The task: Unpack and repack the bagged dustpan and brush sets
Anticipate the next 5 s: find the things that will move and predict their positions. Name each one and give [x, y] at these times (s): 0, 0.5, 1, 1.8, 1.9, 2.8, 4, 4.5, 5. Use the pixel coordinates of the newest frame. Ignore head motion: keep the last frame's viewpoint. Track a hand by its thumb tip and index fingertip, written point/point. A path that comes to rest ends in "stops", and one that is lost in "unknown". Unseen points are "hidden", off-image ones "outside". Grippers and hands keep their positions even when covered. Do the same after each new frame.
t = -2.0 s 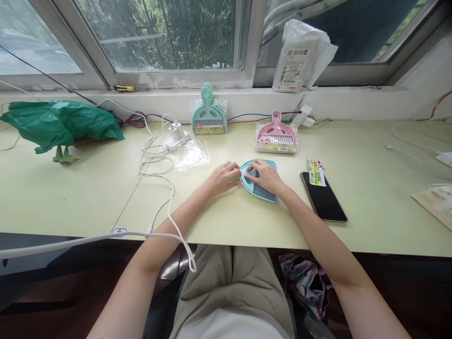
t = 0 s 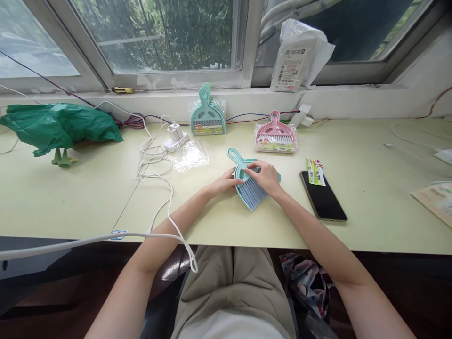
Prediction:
teal dustpan: [251, 181] [241, 171] [237, 168] [237, 166] [237, 166] stops
teal hand brush: [249, 177] [239, 169] [235, 166] [235, 164] [235, 164] [235, 163] [237, 163] [237, 162] [236, 159]
colorful paper label card: [316, 171] [313, 173] [311, 175] [228, 172] [228, 173] [241, 177] [245, 174] [245, 173] [244, 170]
left hand: [245, 180]/[246, 170] [233, 172]/[228, 166] [228, 169]/[226, 161] [228, 163]/[229, 163] [227, 161]/[229, 164] [227, 171]/[226, 164] [231, 176]/[231, 163] [231, 176]/[230, 162] [231, 174]/[228, 160]

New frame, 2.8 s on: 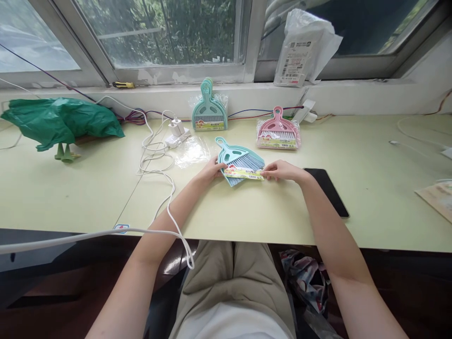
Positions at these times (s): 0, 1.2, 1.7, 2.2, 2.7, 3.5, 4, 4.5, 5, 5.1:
teal dustpan: [239, 162] [240, 162] [240, 161] [239, 159] [239, 159] [235, 153] [239, 153] stops
teal hand brush: [237, 159] [239, 159] [239, 158] [237, 155] [237, 155] [233, 149] [236, 150] stops
colorful paper label card: [243, 173] [246, 171] [246, 169] [246, 166] [246, 165] [243, 158] [248, 159] stops
left hand: [229, 167]/[228, 160] [232, 173]/[232, 160] [233, 172]/[232, 158] [232, 171]/[230, 156] [233, 171]/[230, 155] [230, 165]/[225, 151] [230, 162]/[228, 152] stops
right hand: [260, 175]/[264, 179] [261, 169]/[264, 170] [260, 166]/[264, 165] [261, 159]/[266, 157] [264, 158]/[265, 157] [263, 152]/[265, 153] [248, 164]/[251, 157] stops

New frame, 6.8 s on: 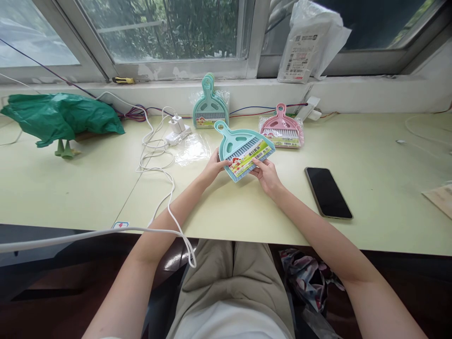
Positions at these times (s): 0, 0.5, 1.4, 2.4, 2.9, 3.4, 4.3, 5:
teal dustpan: [243, 151] [243, 151] [244, 151] [242, 154] [241, 159] [237, 163] [243, 157] [244, 150]
teal hand brush: [241, 147] [241, 147] [242, 147] [239, 152] [238, 155] [234, 160] [240, 154] [241, 146]
colorful paper label card: [251, 158] [251, 158] [252, 159] [251, 161] [250, 165] [247, 167] [251, 163] [251, 159]
clear plastic bag: [192, 149] [192, 149] [192, 149] [192, 150] [198, 142] [209, 138] [228, 135] [228, 131]
left hand: [233, 162]/[230, 149] [233, 163]/[230, 148] [235, 164]/[231, 148] [211, 156]/[213, 158] [204, 158]/[210, 146] [211, 158]/[216, 143] [223, 157]/[236, 149] [227, 152]/[229, 144]
right hand: [252, 158]/[253, 158] [254, 159]/[253, 157] [251, 159]/[251, 158] [249, 161]/[250, 160] [249, 163]/[249, 162] [246, 165]/[245, 163] [250, 161]/[250, 161] [251, 159]/[250, 158]

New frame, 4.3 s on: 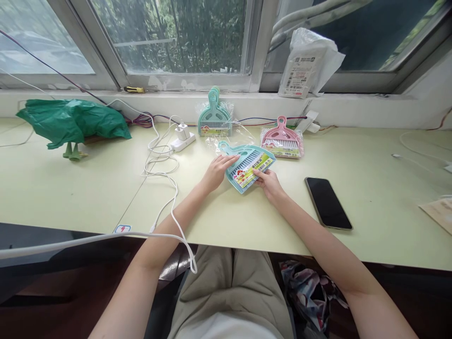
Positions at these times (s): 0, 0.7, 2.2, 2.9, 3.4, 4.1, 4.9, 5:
teal dustpan: [246, 165] [247, 158] [253, 151] [235, 168] [235, 168] [253, 155] stops
teal hand brush: [243, 162] [244, 154] [251, 149] [232, 166] [232, 166] [251, 151] stops
colorful paper label card: [253, 171] [254, 168] [260, 162] [246, 177] [245, 177] [258, 165] stops
clear plastic bag: [232, 144] [233, 140] [239, 151] [229, 163] [228, 165] [250, 150] stops
left hand: [227, 165]/[240, 157] [231, 159]/[233, 152] [221, 153]/[242, 156] [200, 150]/[228, 153] [213, 151]/[232, 154] [245, 171]/[241, 162] [244, 171]/[237, 162] [242, 171]/[236, 161]
right hand: [252, 169]/[253, 169] [254, 168]/[253, 166] [260, 163]/[260, 162] [247, 175]/[244, 172] [247, 175]/[245, 172] [258, 165]/[259, 164] [258, 164]/[259, 163] [261, 163]/[258, 161]

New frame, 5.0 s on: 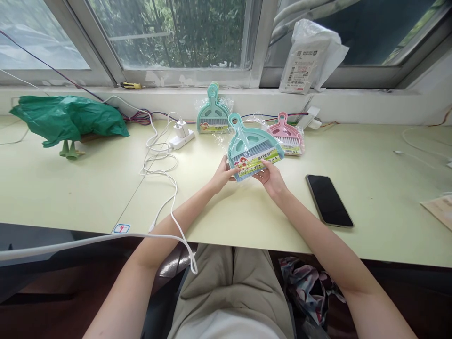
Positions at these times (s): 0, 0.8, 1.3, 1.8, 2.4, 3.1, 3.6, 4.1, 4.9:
teal dustpan: [252, 150] [252, 149] [252, 149] [252, 150] [256, 146] [232, 168] [251, 151] [255, 148] [254, 147]
teal hand brush: [250, 146] [250, 145] [250, 145] [250, 146] [254, 142] [229, 165] [249, 147] [252, 144] [252, 143]
colorful paper label card: [256, 162] [256, 162] [256, 162] [256, 163] [259, 159] [241, 177] [255, 162] [257, 161] [257, 158]
clear plastic bag: [249, 146] [252, 146] [252, 146] [252, 147] [253, 146] [233, 169] [250, 150] stops
left hand: [242, 168]/[236, 158] [243, 168]/[236, 158] [243, 168]/[237, 158] [242, 168]/[237, 157] [248, 168]/[251, 159] [231, 164]/[243, 167] [228, 152]/[239, 153] [243, 165]/[245, 157] [243, 167]/[242, 159]
right hand: [261, 160]/[259, 159] [260, 161]/[260, 159] [260, 161]/[259, 160] [260, 161]/[259, 160] [263, 159]/[264, 158] [246, 173]/[240, 172] [259, 162]/[258, 161] [261, 161]/[262, 157] [262, 160]/[260, 157]

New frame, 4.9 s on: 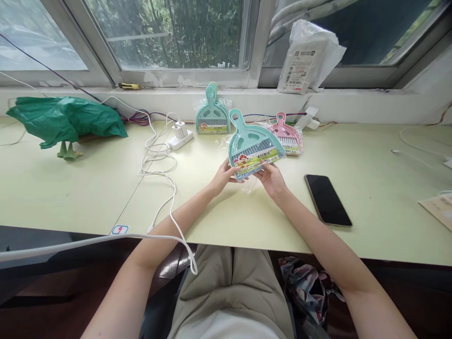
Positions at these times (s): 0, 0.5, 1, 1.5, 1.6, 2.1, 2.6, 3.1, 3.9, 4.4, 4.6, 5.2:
teal dustpan: [253, 147] [253, 148] [252, 148] [248, 147] [247, 148] [243, 148] [237, 152] [233, 157] stops
teal hand brush: [251, 143] [250, 144] [250, 144] [246, 145] [245, 144] [241, 144] [235, 148] [232, 154] stops
colorful paper label card: [256, 158] [255, 159] [255, 159] [251, 158] [250, 158] [246, 158] [239, 159] [235, 164] stops
clear plastic bag: [251, 152] [251, 152] [251, 152] [247, 152] [246, 152] [242, 152] [235, 155] [232, 159] stops
left hand: [242, 168]/[240, 159] [241, 168]/[240, 159] [241, 168]/[239, 158] [235, 167]/[235, 157] [233, 166]/[233, 157] [231, 164]/[229, 156] [224, 163]/[223, 157] [220, 165]/[222, 160] [220, 165]/[225, 163] [222, 167]/[226, 165] [222, 168]/[229, 165] [221, 167]/[225, 162]
right hand: [260, 160]/[259, 157] [261, 161]/[258, 157] [262, 158]/[258, 157] [256, 163]/[252, 165] [252, 166]/[252, 167] [253, 166]/[252, 168] [260, 168]/[259, 169] [258, 174]/[253, 172] [259, 167]/[261, 168] [260, 167]/[257, 165] [260, 165]/[258, 167] [256, 165]/[249, 165]

